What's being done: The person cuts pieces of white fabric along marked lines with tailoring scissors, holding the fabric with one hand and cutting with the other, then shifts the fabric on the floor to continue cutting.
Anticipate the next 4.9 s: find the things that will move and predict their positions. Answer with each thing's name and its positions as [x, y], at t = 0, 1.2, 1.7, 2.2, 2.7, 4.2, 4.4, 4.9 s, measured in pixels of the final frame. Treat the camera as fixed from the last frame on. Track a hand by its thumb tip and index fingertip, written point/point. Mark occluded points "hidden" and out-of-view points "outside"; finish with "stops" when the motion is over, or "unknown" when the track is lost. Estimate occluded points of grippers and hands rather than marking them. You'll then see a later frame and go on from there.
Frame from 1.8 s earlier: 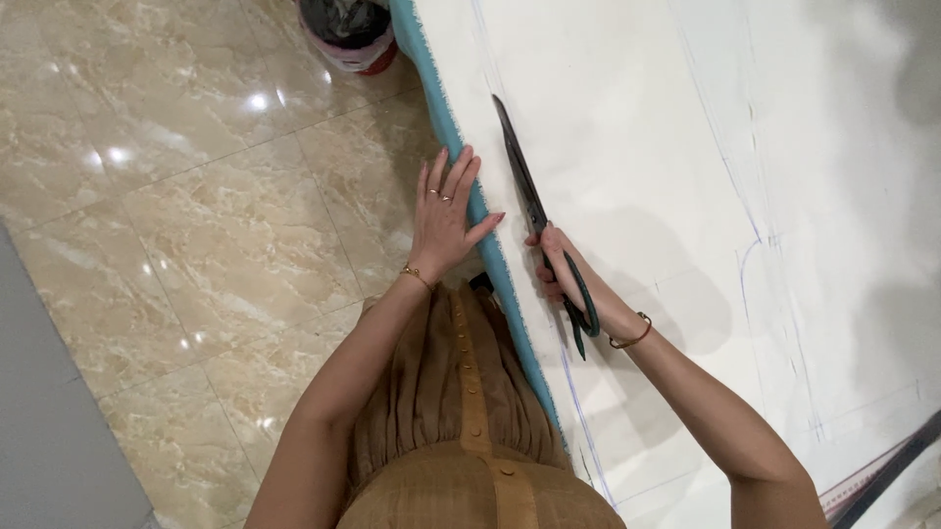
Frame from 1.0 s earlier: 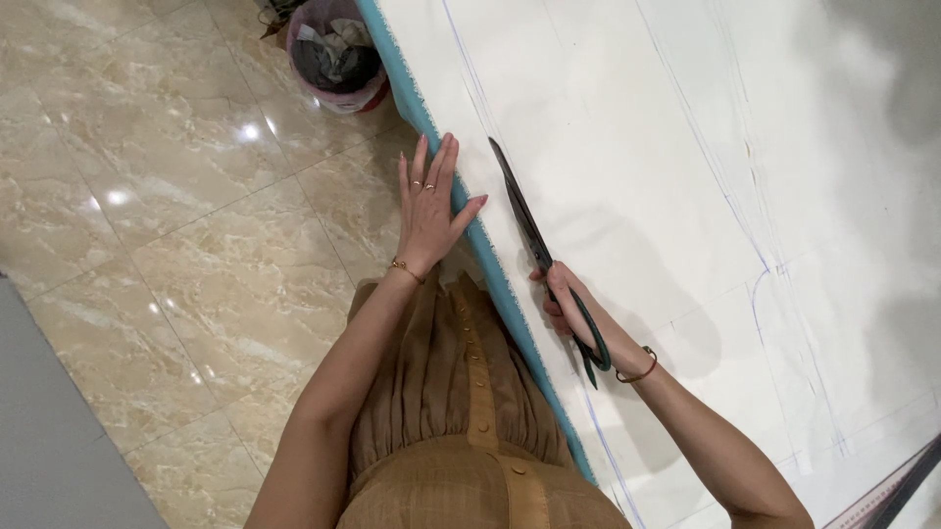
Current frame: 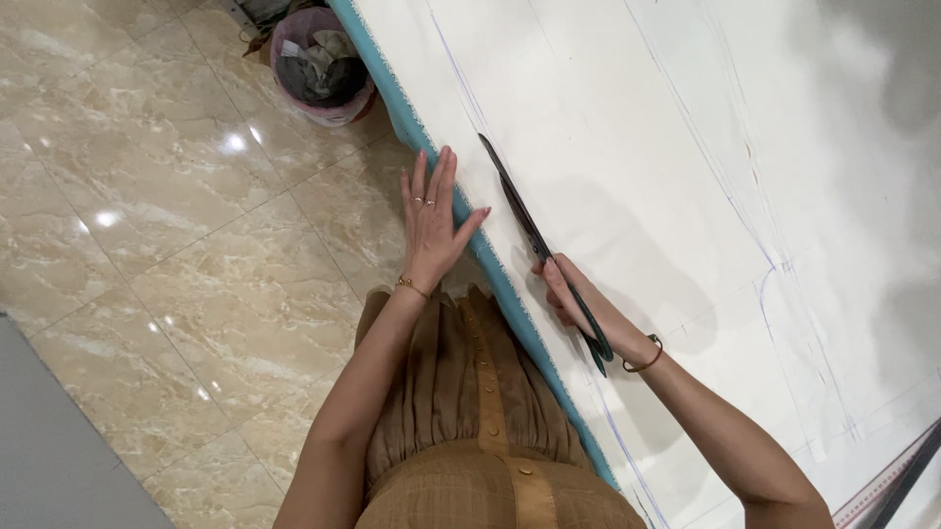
large black tailoring scissors: [541, 251] [518, 205] [507, 187] [505, 181] [490, 154] [460, 98] [454, 86] [453, 81]
left hand: [489, 211]/[449, 154] [480, 194]/[435, 133] [446, 135]/[410, 79] [443, 123]/[406, 61] [425, 75]/[400, 18] outside outside outside
right hand: [549, 261]/[535, 281] [527, 212]/[513, 240] [518, 192]/[502, 222] [506, 187]/[501, 216] [496, 158]/[486, 192] [462, 96]/[459, 144] [454, 83]/[453, 132] [450, 76]/[456, 129]

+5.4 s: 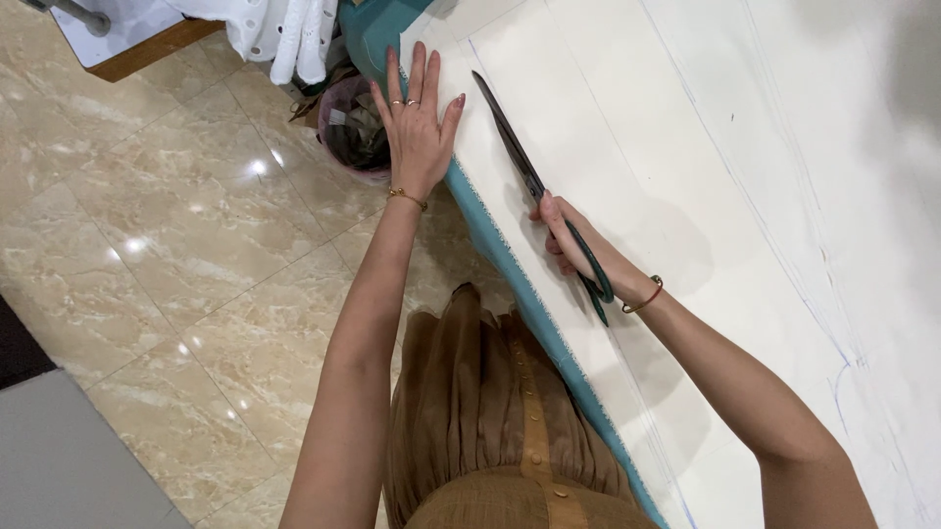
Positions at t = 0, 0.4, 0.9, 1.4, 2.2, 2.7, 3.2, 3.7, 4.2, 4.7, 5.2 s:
large black tailoring scissors: [538, 193] [528, 173] [523, 161] [506, 132] [515, 143] [507, 134] [503, 122] [500, 115] [507, 125] [636, 308] [736, 476]
narrow white fabric offcut strip: [573, 323] [573, 323] [573, 323] [573, 323] [573, 323] [573, 323] [573, 323] [573, 323] [573, 323] [511, 259] [518, 301]
left hand: [462, 98]/[436, 52] [457, 97]/[428, 49] [458, 97]/[426, 49] [459, 96]/[426, 48] [443, 109]/[429, 57] [440, 111]/[422, 54] [439, 112]/[423, 54] [440, 113]/[424, 54] [443, 108]/[424, 54] [440, 92]/[429, 64] [598, 419]/[607, 413]
right hand: [550, 196]/[536, 230] [538, 178]/[527, 213] [530, 159]/[523, 204] [510, 134]/[509, 176] [524, 143]/[513, 187] [515, 133]/[510, 180] [507, 122]/[507, 169] [502, 116]/[506, 163] [504, 131]/[507, 167] [634, 346]/[609, 332] [760, 516]/[697, 472]

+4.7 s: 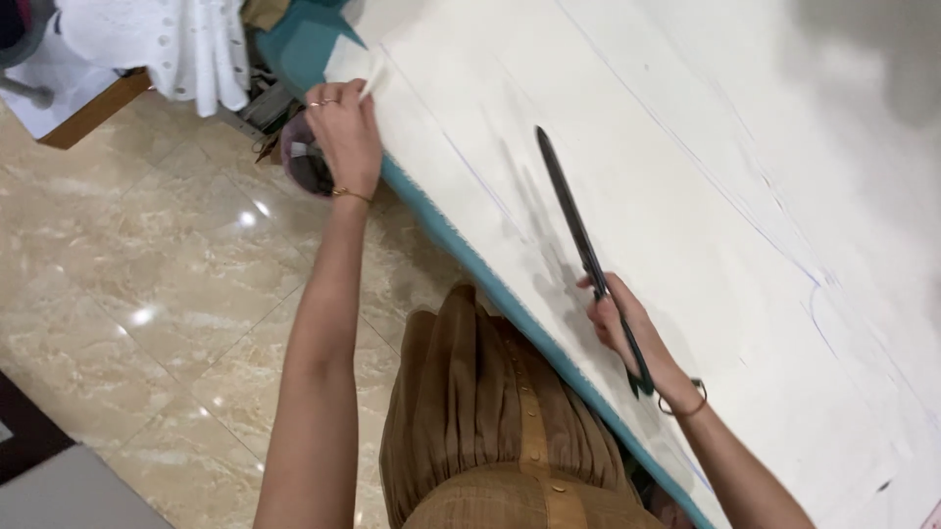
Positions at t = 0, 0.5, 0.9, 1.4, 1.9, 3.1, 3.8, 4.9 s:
large black tailoring scissors: [591, 264] [724, 412] outside outside outside outside [530, 382] [622, 484]
narrow white fabric offcut strip: [485, 250] [531, 310] [592, 362] [604, 382] [629, 425] [582, 438] [318, 193] hidden
left hand: [369, 97]/[352, 73] [578, 381]/[587, 374] [596, 349]/[599, 339] [591, 357]/[585, 343] [692, 518]/[702, 514] [589, 451]/[598, 437] [313, 191]/[311, 192] [506, 358]/[511, 349]
right hand: [593, 300]/[573, 294] [752, 446]/[688, 417] outside/[735, 527] outside outside outside [535, 421]/[510, 387] [616, 520]/[593, 470]

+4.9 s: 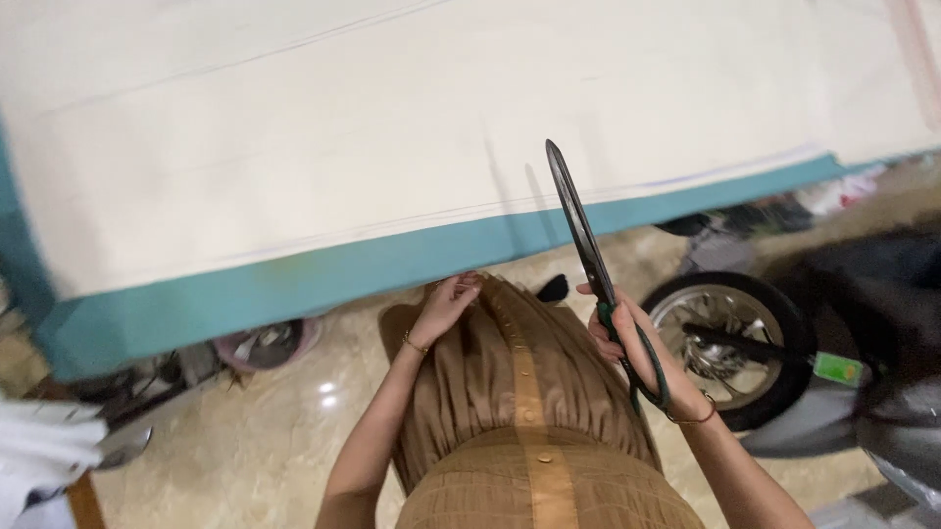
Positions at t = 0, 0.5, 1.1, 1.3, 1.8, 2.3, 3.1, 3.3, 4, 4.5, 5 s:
large black tailoring scissors: [598, 276] [847, 270] [862, 251] [896, 191] [911, 50] outside outside outside outside outside outside
left hand: [476, 291]/[475, 279] [740, 282]/[732, 268] [808, 226]/[808, 206] [807, 152]/[810, 122] [771, 88]/[765, 51] [809, 34]/outside [829, 1]/outside outside outside stops
right hand: [616, 306]/[579, 291] [872, 292]/[809, 276] [894, 265]/[840, 274] [928, 204]/[875, 217] outside/[870, 74] outside/[913, 1] outside outside outside outside outside

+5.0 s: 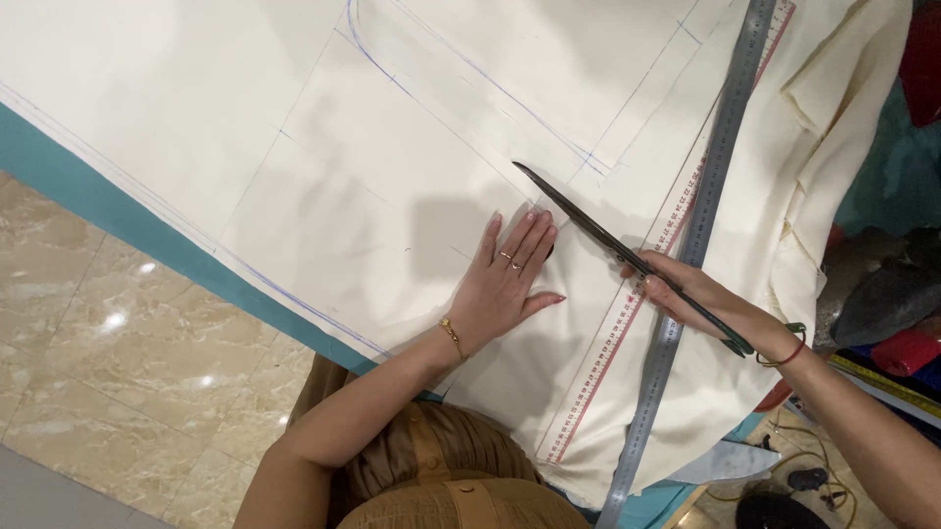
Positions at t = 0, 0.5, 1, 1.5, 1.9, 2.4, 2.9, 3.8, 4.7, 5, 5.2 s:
large black tailoring scissors: [626, 254] [600, 232] [576, 212] [570, 204] [548, 186] [530, 170] [518, 169] [489, 152] [453, 162] [433, 168] [428, 175]
left hand: [564, 302]/[551, 225] [563, 301]/[551, 225] [563, 301]/[549, 225] [560, 300]/[547, 225] [538, 290]/[512, 214] [495, 275]/[457, 203] [397, 125]/[363, 59] [365, 59]/[352, 19] [336, 39]/[344, 3] stops
right hand: [639, 281]/[618, 277] [610, 260]/[592, 251] [586, 237]/[575, 234] [575, 225]/[572, 229] [551, 210]/[551, 208] [529, 190]/[536, 201] [515, 183]/[523, 206] [487, 179]/[496, 185] [436, 177]/[453, 196] [413, 179]/[432, 202] [405, 185]/[423, 208]

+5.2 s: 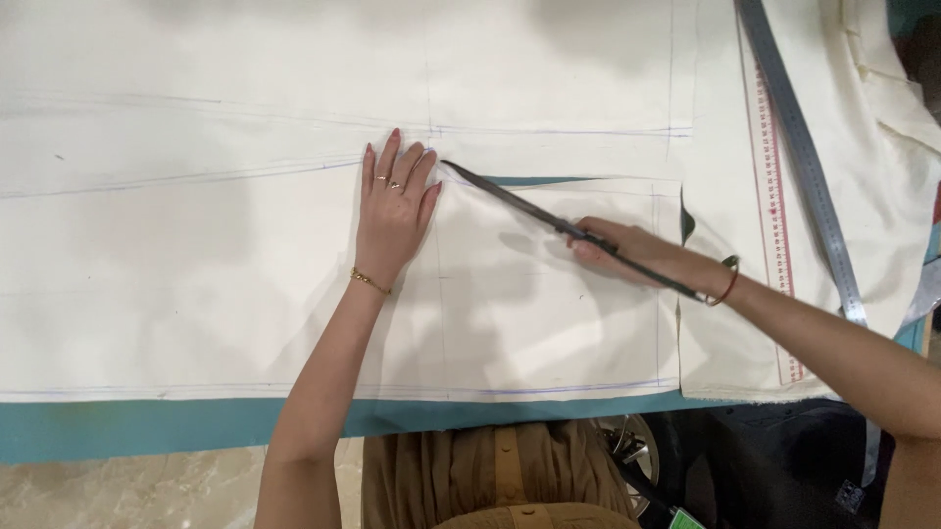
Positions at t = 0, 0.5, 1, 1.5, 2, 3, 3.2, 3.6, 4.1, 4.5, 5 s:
large black tailoring scissors: [570, 231] [558, 246] [537, 256] [507, 260] [493, 265] [502, 257] [524, 235] [569, 184] [569, 136] [565, 133] [560, 121]
left hand: [440, 186]/[432, 156] [432, 187]/[433, 158] [425, 183]/[423, 153] [416, 188]/[417, 153] [414, 190]/[415, 153] [415, 190]/[415, 154] [416, 189]/[416, 153] [415, 190]/[414, 155] [419, 187]/[420, 152] [420, 187]/[421, 153] [428, 192]/[422, 154]
right hand: [572, 250]/[573, 256] [553, 268]/[562, 280] [529, 274]/[539, 277] [496, 282]/[510, 288] [479, 285]/[494, 297] [495, 280]/[502, 284] [517, 255]/[520, 251] [570, 213]/[565, 184] [584, 158]/[570, 149] [577, 160]/[571, 144] [568, 160]/[565, 126]

